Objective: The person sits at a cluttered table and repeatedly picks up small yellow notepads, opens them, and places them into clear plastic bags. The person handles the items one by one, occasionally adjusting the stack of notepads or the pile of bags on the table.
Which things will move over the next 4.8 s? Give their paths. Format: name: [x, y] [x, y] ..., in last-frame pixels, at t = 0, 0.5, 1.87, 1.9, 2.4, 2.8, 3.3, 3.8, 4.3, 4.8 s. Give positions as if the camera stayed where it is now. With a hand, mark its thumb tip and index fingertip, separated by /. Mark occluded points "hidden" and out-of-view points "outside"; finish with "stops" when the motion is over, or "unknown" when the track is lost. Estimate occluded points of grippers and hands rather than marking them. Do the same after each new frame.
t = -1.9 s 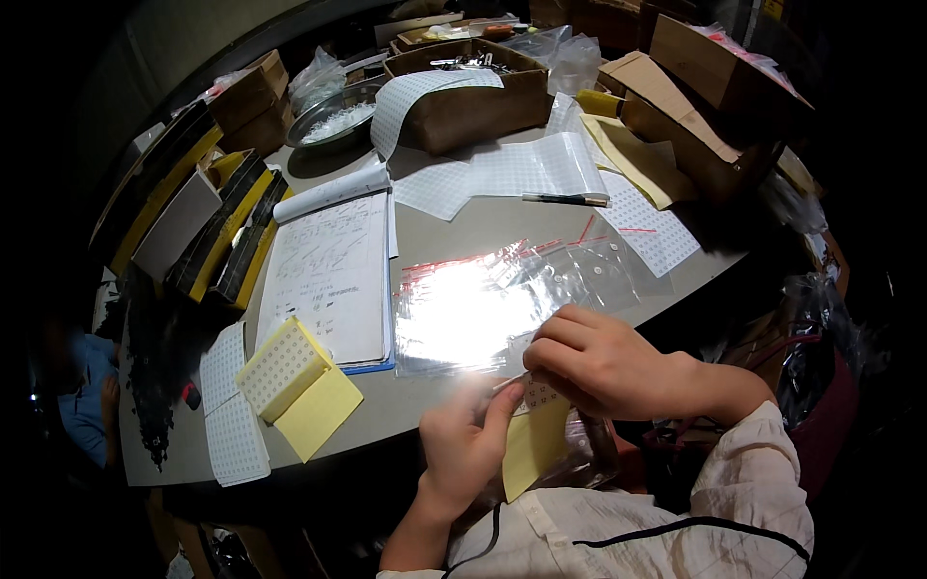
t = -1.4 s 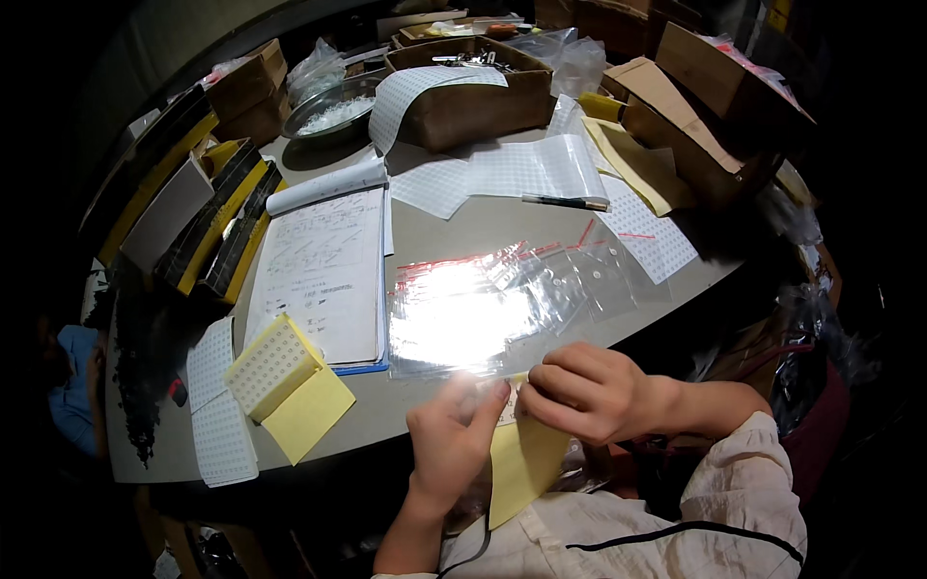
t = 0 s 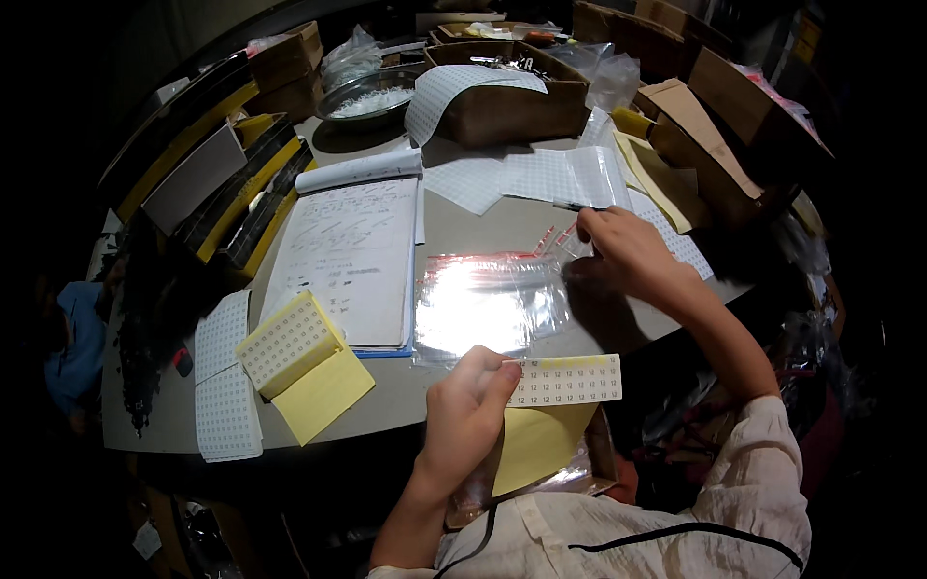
yellow-backed number sticker sheet: [550, 413] [532, 433] [549, 415] [548, 415] [530, 435] [542, 407] [555, 412] [525, 411] [522, 446] [514, 456]
bunch of labelled clear zip bags: [571, 258] [615, 264] [558, 263] [557, 262] [594, 260] [594, 260] [598, 259] [590, 266] stops
left hand: [513, 369]/[512, 374] [512, 368]/[508, 387] [507, 367]/[511, 372] [506, 366]/[508, 372] [497, 360]/[502, 371] [506, 364]/[514, 369] [532, 387]/[525, 372] [479, 423]/[460, 395] [495, 415]/[489, 408] [484, 408]/[478, 408]
right hand: [579, 275]/[583, 248] [551, 387]/[536, 363] [577, 268]/[573, 238] [571, 275]/[570, 245] [541, 383]/[522, 356] [551, 344]/[554, 327] [556, 286]/[560, 271] [574, 387]/[560, 341] [562, 398]/[555, 375] [573, 383]/[573, 380]

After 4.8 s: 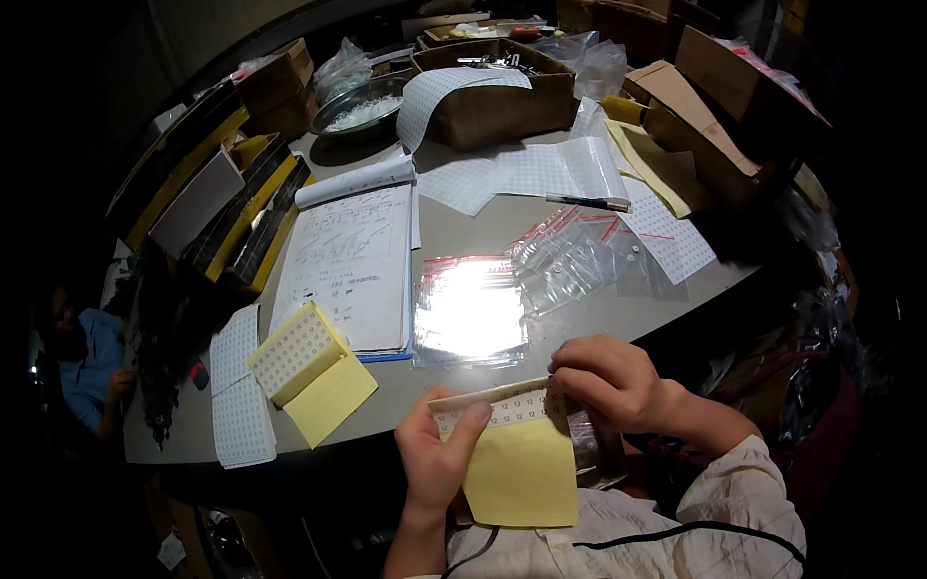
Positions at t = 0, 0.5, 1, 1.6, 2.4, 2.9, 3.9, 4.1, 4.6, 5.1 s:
yellow-backed number sticker sheet: [514, 452] [514, 441] [496, 426] [525, 437] [518, 453] [506, 454] [501, 408] [503, 404] [506, 408] [498, 417]
left hand: [482, 406]/[477, 406] [478, 402]/[475, 400] [454, 410]/[450, 398] [480, 430]/[486, 406] [493, 422]/[480, 406] [488, 410]/[481, 403] [477, 377]/[469, 367] [471, 374]/[472, 362] [467, 376]/[470, 370] [469, 377]/[466, 382]
right hand: [571, 377]/[569, 374] [585, 248]/[584, 240] [550, 267]/[545, 231] [565, 397]/[541, 395] [556, 407]/[549, 387] [536, 396]/[531, 377] [572, 293]/[584, 268] [574, 291]/[571, 265] [577, 281]/[581, 257] [538, 387]/[514, 369]

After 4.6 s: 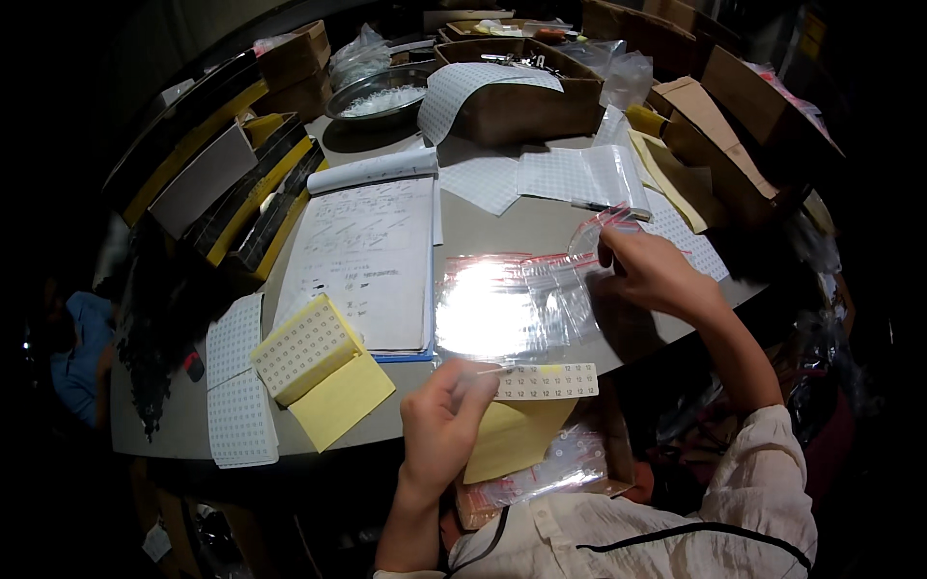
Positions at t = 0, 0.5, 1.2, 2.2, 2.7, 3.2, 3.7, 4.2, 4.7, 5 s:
yellow-backed number sticker sheet: [527, 414] [520, 423] [531, 409] [527, 418] [530, 418] [541, 424] [543, 440] [537, 437] [534, 422] [536, 416]
left hand: [489, 380]/[491, 374] [491, 381]/[487, 386] [489, 377]/[484, 383] [491, 374]/[491, 375] [492, 375]/[488, 376] [497, 382]/[490, 389] [523, 398]/[513, 405] [499, 381]/[494, 393] [495, 378]/[493, 387] [497, 380]/[496, 382]
right hand: [599, 288]/[605, 265] [560, 393]/[539, 374] [621, 287]/[616, 271] [580, 281]/[592, 251] [621, 326]/[617, 313] [603, 350]/[586, 328] [556, 402]/[555, 387] [577, 357]/[572, 344] [596, 292]/[593, 274] [569, 300]/[569, 282]

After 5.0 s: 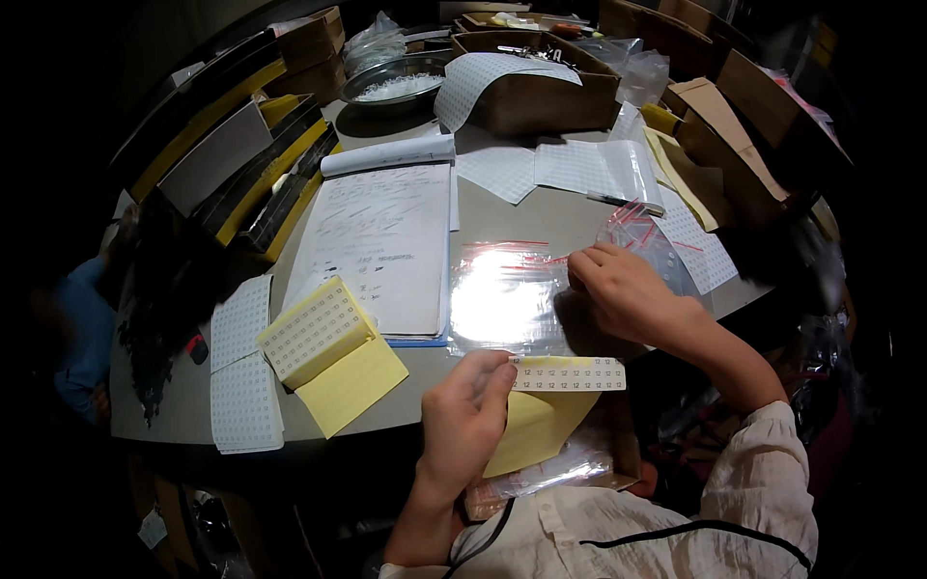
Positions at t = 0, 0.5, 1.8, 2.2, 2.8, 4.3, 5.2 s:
yellow-backed number sticker sheet: [547, 407] [534, 422] [521, 402] [526, 418] [521, 431] [507, 419] [505, 420]
left hand: [509, 369]/[508, 372] [507, 366]/[509, 366] [456, 380]/[456, 379] [509, 401]/[502, 384] [495, 381]/[493, 378] [483, 370]/[477, 371] [485, 373]/[480, 375]
right hand: [581, 292]/[581, 274] [534, 377]/[529, 354] [596, 346]/[584, 303] [565, 386]/[563, 370] [562, 385]/[550, 364] [604, 282]/[612, 258] [601, 279]/[588, 261]

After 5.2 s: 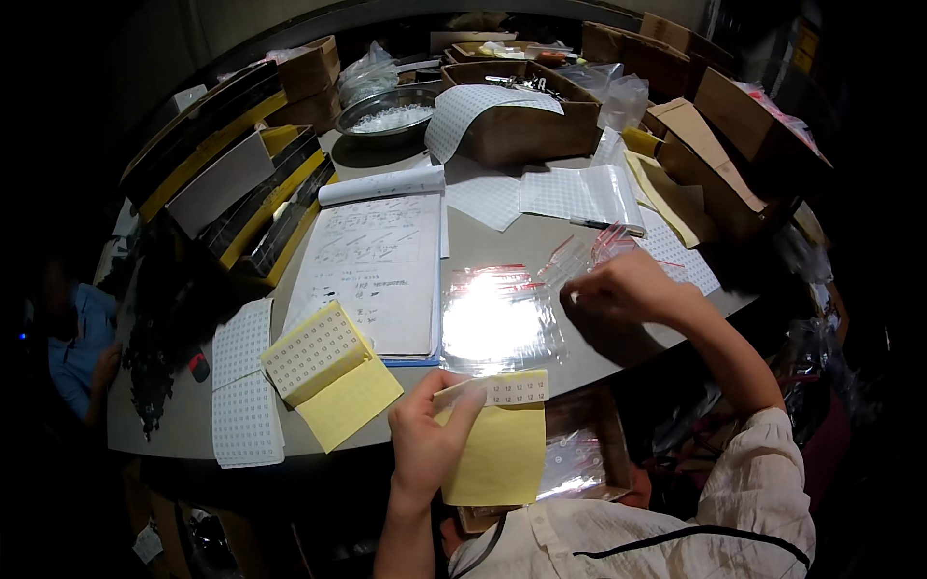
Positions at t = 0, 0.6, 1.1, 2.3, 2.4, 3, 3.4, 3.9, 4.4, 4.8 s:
yellow-backed number sticker sheet: [497, 434] [498, 434] [494, 431] [541, 437] [541, 431] [523, 427] [518, 444] [510, 437] [514, 426] [512, 427]
left hand: [476, 389]/[472, 392] [476, 392]/[473, 392] [475, 391]/[467, 372] [498, 428]/[490, 398] [499, 427]/[491, 398] [491, 416]/[489, 407] [496, 411]/[494, 400] [495, 386]/[491, 382] [496, 387]/[491, 381] [497, 387]/[488, 375]
right hand: [586, 300]/[573, 283] [557, 306]/[533, 280] [527, 407]/[502, 366] [559, 427]/[538, 399] [559, 422]/[541, 395] [560, 413]/[550, 392] [539, 402]/[535, 386] [552, 401]/[538, 389] [537, 332]/[537, 318] [578, 297]/[593, 280]

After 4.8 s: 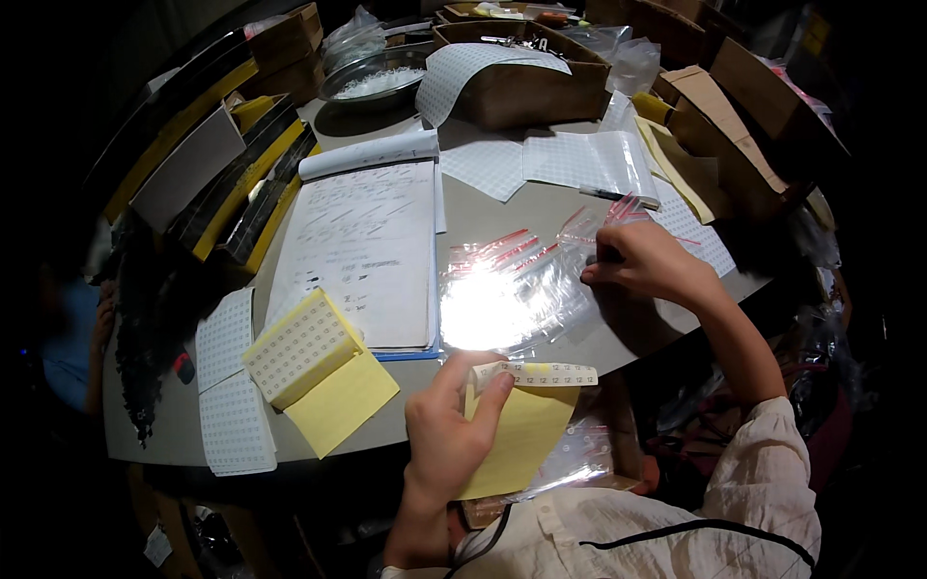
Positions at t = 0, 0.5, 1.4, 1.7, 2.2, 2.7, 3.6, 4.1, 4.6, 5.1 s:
yellow-backed number sticker sheet: [521, 423] [518, 424] [512, 434] [505, 444] [533, 428] [588, 411] [565, 429] [598, 410] [585, 413] [573, 421]
bunch of labelled clear zip bags: [616, 224] [616, 224] [616, 224] [616, 224] [616, 224] [616, 224] [616, 224] [644, 234] [669, 256] [669, 256]
left hand: [504, 379]/[494, 365] [490, 376]/[498, 357] [485, 374]/[479, 384] [480, 375]/[475, 387] [519, 381]/[510, 382] [576, 381]/[574, 371] [562, 365]/[552, 355] [598, 358]/[592, 344] [581, 368]/[580, 359] [555, 369]/[549, 374]
right hand: [591, 276]/[607, 256] [553, 291]/[563, 264] [533, 378]/[524, 355] [537, 403]/[525, 379] [589, 290]/[591, 282] [563, 298]/[565, 281] [604, 316]/[629, 265] [624, 271]/[640, 241] [595, 289]/[596, 266] [599, 386]/[565, 352]

